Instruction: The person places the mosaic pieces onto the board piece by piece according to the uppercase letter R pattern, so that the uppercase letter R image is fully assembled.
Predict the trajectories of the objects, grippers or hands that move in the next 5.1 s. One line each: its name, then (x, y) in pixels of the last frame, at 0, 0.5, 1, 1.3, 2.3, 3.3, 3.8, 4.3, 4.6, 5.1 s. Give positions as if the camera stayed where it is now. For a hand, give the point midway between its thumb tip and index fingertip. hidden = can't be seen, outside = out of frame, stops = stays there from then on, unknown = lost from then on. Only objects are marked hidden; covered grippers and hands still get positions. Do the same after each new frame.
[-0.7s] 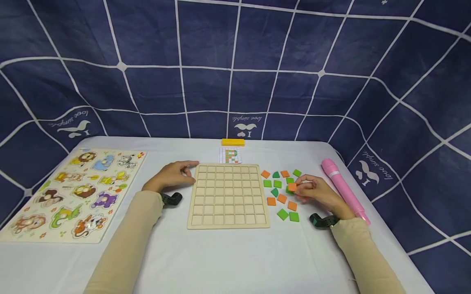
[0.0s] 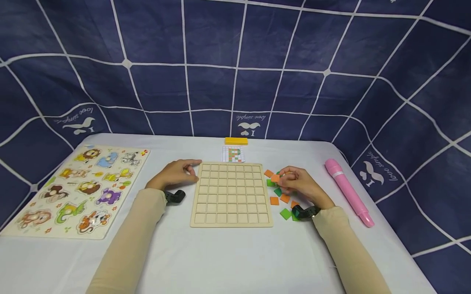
orange square tile: (275, 178) (259, 173) (241, 169) (233, 169) (223, 173) stops
right hand: (278, 182) (260, 176) (241, 172) (233, 171) (222, 176) (236, 177) (267, 187) (292, 201) (295, 204) (296, 208)

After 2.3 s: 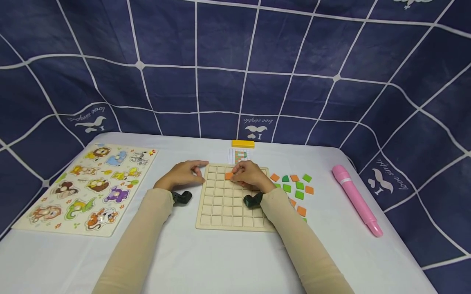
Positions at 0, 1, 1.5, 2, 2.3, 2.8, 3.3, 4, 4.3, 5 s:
light green square tile: (303, 222) (303, 222) (303, 222) (303, 222) (303, 222) (303, 222) (302, 221) (304, 219) (304, 213) (290, 193)
right hand: (229, 178) (242, 180) (274, 190) (298, 206) (302, 209) (302, 213) (307, 224) (307, 223) (307, 217) (292, 196)

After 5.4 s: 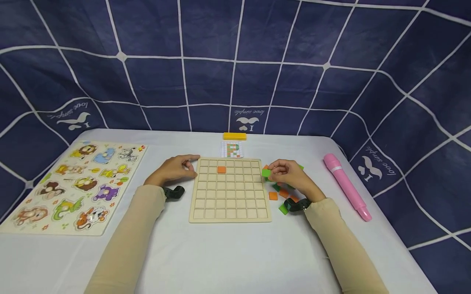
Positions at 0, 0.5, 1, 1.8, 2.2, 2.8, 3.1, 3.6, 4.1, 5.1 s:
light green square tile: (266, 173) (249, 167) (238, 169) (230, 169) stops
right hand: (267, 175) (249, 169) (237, 170) (229, 170) (229, 171) (239, 170) (255, 173) (278, 183) (285, 184) (296, 200)

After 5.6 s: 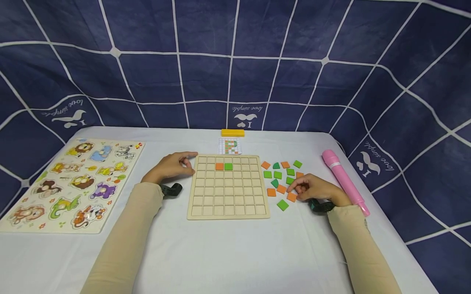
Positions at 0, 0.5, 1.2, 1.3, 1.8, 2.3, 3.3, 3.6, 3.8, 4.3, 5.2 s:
orange square tile: (291, 197) (290, 193) (273, 174) (269, 172) (254, 165) (244, 164) (237, 167) stops
right hand: (293, 199) (293, 196) (275, 177) (271, 174) (254, 166) (244, 166) (236, 169) (242, 169) (249, 171) (271, 177) (278, 183)

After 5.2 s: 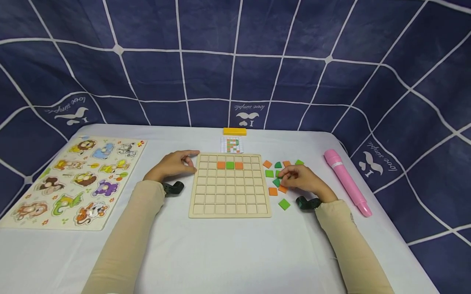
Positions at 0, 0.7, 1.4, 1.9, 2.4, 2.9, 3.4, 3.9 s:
dark green quarter-circle tile: (277, 182) (275, 182) (276, 181) (274, 173) (267, 164) (253, 164) (247, 166) (246, 166)
right hand: (279, 182) (275, 184) (275, 184) (274, 175) (267, 165) (253, 162) (246, 164) (244, 164)

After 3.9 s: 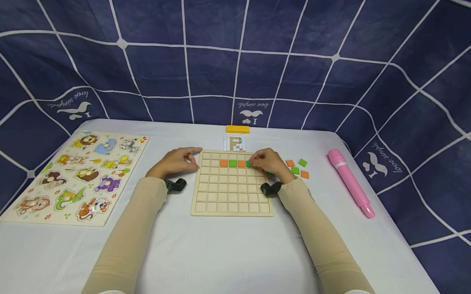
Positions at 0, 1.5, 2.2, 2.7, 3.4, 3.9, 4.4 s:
light green square tile: (287, 204) (287, 204) (287, 204) (287, 203) (286, 198) (281, 188) (259, 176)
right hand: (247, 163) (292, 187) (292, 191) (290, 204) (290, 202) (284, 191) (260, 179)

